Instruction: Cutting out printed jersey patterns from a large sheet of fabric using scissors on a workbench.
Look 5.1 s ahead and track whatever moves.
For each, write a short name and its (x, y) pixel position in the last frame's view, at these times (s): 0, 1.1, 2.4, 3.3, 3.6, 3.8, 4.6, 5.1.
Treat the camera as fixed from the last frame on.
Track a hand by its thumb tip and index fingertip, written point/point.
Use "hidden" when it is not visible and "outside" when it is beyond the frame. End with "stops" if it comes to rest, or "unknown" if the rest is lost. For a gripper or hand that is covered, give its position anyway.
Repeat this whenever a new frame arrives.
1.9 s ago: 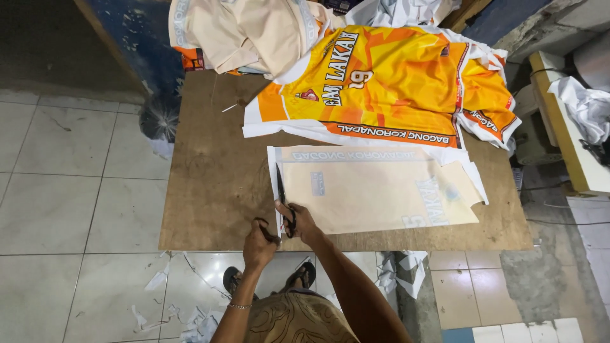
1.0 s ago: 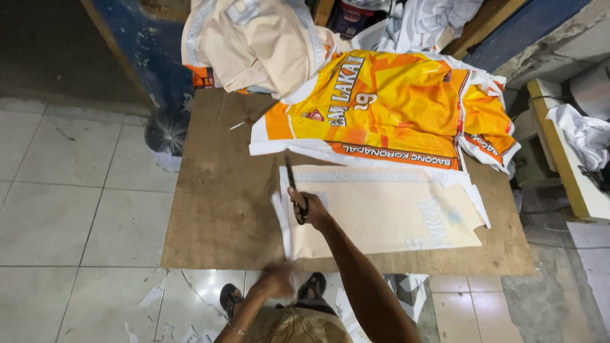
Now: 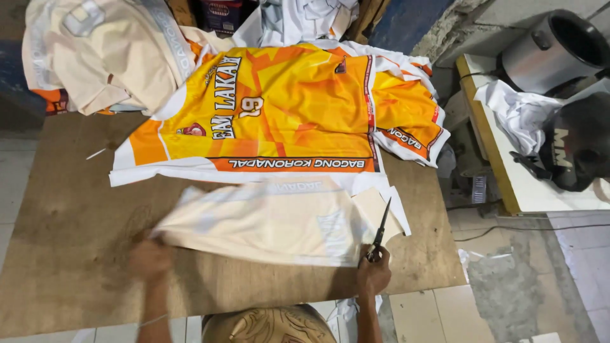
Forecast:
black-handled scissors: (379, 236) (375, 257) (388, 225) (413, 222) (433, 254) stops
cream folded jersey panel: (272, 224) (206, 86) (123, 53) stops
orange number 09 jersey panel: (262, 114) (262, 114) (262, 114) (192, 205) (245, 219) (292, 212) (254, 175) (265, 182)
left hand: (158, 227)/(157, 250) (170, 11)/(176, 22) (199, 323)/(193, 298) (117, 241)/(87, 259) (250, 230)/(267, 220) (275, 253)/(264, 244) (224, 168)/(203, 143) (144, 249)/(105, 251)
right hand: (370, 248)/(377, 247) (364, 275)/(379, 276) (376, 219)/(369, 229) (383, 223)/(388, 218) (287, 223)/(291, 195) (312, 223)/(303, 212) (347, 167)/(352, 170) (396, 223)/(416, 213)

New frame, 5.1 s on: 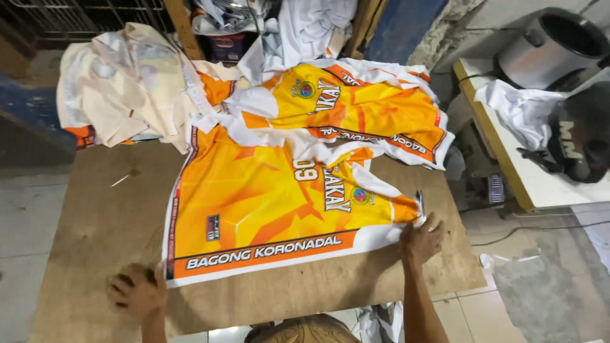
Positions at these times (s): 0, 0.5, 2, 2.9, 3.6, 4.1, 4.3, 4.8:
orange number 09 jersey panel: (276, 195) (277, 209) (253, 84) (270, 154) (266, 219) (266, 251) (267, 234) (274, 229)
left hand: (166, 264)/(131, 268) (161, 269)/(156, 272) (2, 140)/outside (148, 231)/(142, 225) (129, 327)/(120, 328) (113, 304)/(115, 304) (142, 267)/(143, 270) (196, 194)/(191, 194)
right hand: (408, 227)/(426, 215) (404, 254)/(403, 255) (536, 101)/(528, 86) (400, 211)/(414, 217) (418, 281)/(419, 274) (427, 274)/(422, 262) (398, 232)/(399, 223) (346, 220)/(356, 199)

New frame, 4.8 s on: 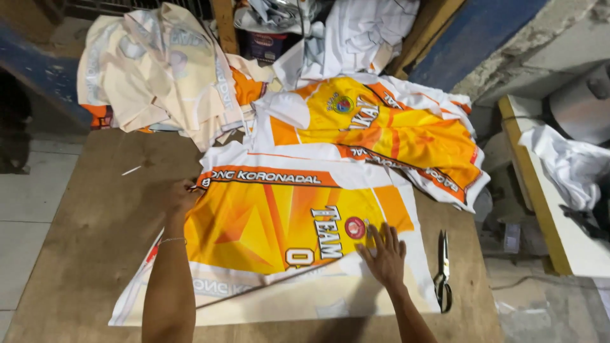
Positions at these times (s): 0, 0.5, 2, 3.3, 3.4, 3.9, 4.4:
orange number 09 jersey panel: (281, 243) (277, 248) (274, 263) (264, 250) (261, 247) (266, 235) (263, 239)
left hand: (204, 190)/(199, 189) (196, 245)/(169, 227) (121, 275)/(92, 262) (120, 222)/(125, 220) (125, 206)/(127, 204) (140, 183)/(145, 184) (177, 181)/(181, 171)
right hand: (358, 246)/(372, 225) (360, 257)/(374, 234) (379, 259)/(396, 247) (400, 223)/(401, 223) (398, 210)/(398, 210) (393, 190)/(395, 192) (375, 193)/(381, 186)

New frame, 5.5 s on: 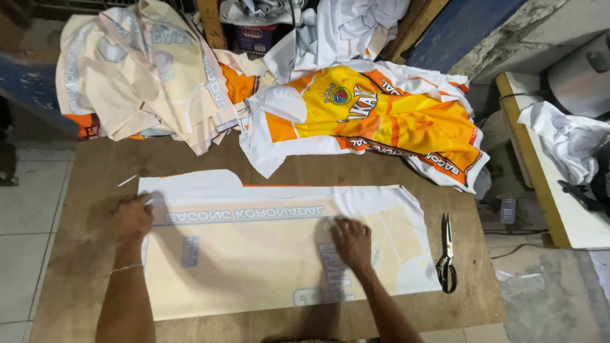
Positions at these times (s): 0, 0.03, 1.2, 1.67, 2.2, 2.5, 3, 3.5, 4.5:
orange number 09 jersey panel: (281, 246) (281, 246) (280, 245) (276, 245) (247, 248) (260, 250) (278, 249) (276, 244) (281, 246)
left hand: (148, 207)/(153, 198) (148, 208)/(153, 201) (142, 203)/(136, 198) (176, 222)/(152, 206) (209, 229)/(190, 211) (351, 273)/(352, 254) (374, 273)/(366, 256) (384, 270)/(377, 255) (332, 278)/(322, 271)
right hand: (333, 230)/(336, 222) (337, 223)/(338, 217) (334, 201)/(339, 195) (331, 242)/(339, 224) (408, 243)/(409, 237) (398, 195)/(397, 192) (391, 202)/(392, 202) (379, 215)/(380, 209) (411, 246)/(421, 258)

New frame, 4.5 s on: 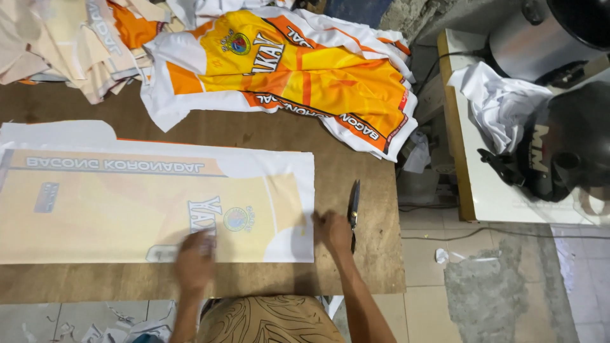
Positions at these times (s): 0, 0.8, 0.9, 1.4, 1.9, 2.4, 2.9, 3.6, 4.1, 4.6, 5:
black-handled scissors: (354, 215) (354, 215) (354, 215) (354, 215) (353, 218) (343, 268) (346, 274) (339, 225) (329, 217) (318, 206) (306, 202)
left hand: (215, 238)/(210, 230) (172, 250)/(171, 246) (171, 250)/(170, 246) (190, 249)/(171, 237) (286, 238)/(287, 210) (290, 248)/(294, 215) (301, 277)/(300, 249) (329, 263)/(308, 242) (332, 256)/(307, 242) (330, 256)/(308, 241) (331, 251)/(310, 241)
right hand: (314, 212)/(323, 225) (302, 236)/(315, 231) (303, 236)/(315, 230) (305, 234)/(318, 231) (339, 237)/(343, 230) (330, 285)/(343, 278) (339, 292)/(348, 287) (350, 240)/(349, 227) (343, 233)/(342, 219) (333, 219)/(327, 205) (324, 210)/(314, 199)

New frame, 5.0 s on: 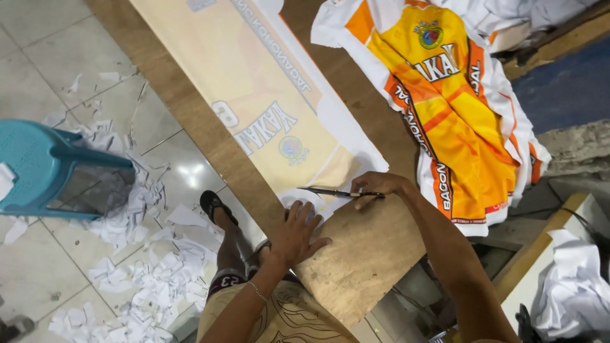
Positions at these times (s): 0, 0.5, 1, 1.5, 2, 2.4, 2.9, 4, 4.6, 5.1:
black-handled scissors: (343, 193) (336, 179) (326, 173) (318, 173) (308, 215) (305, 241) (301, 231) (327, 212) (334, 198) (344, 189)
rounded white fabric scrap: (305, 201) (305, 201) (305, 201) (305, 201) (271, 256) hidden hidden hidden hidden hidden
left hand: (330, 242)/(319, 220) (333, 237)/(320, 217) (333, 236)/(320, 214) (333, 233)/(320, 215) (278, 257)/(287, 248) (300, 170)/(308, 169) (307, 185)/(324, 176) (311, 188)/(331, 174) (307, 188)/(332, 173) (312, 186)/(333, 170)
right hand: (354, 210)/(352, 197) (351, 191)/(347, 178) (341, 181)/(336, 169) (334, 184)/(329, 171) (318, 231)/(322, 223) (305, 242)/(295, 249) (285, 232)/(291, 238) (310, 224)/(320, 227) (320, 209)/(327, 211) (326, 182)/(331, 199)

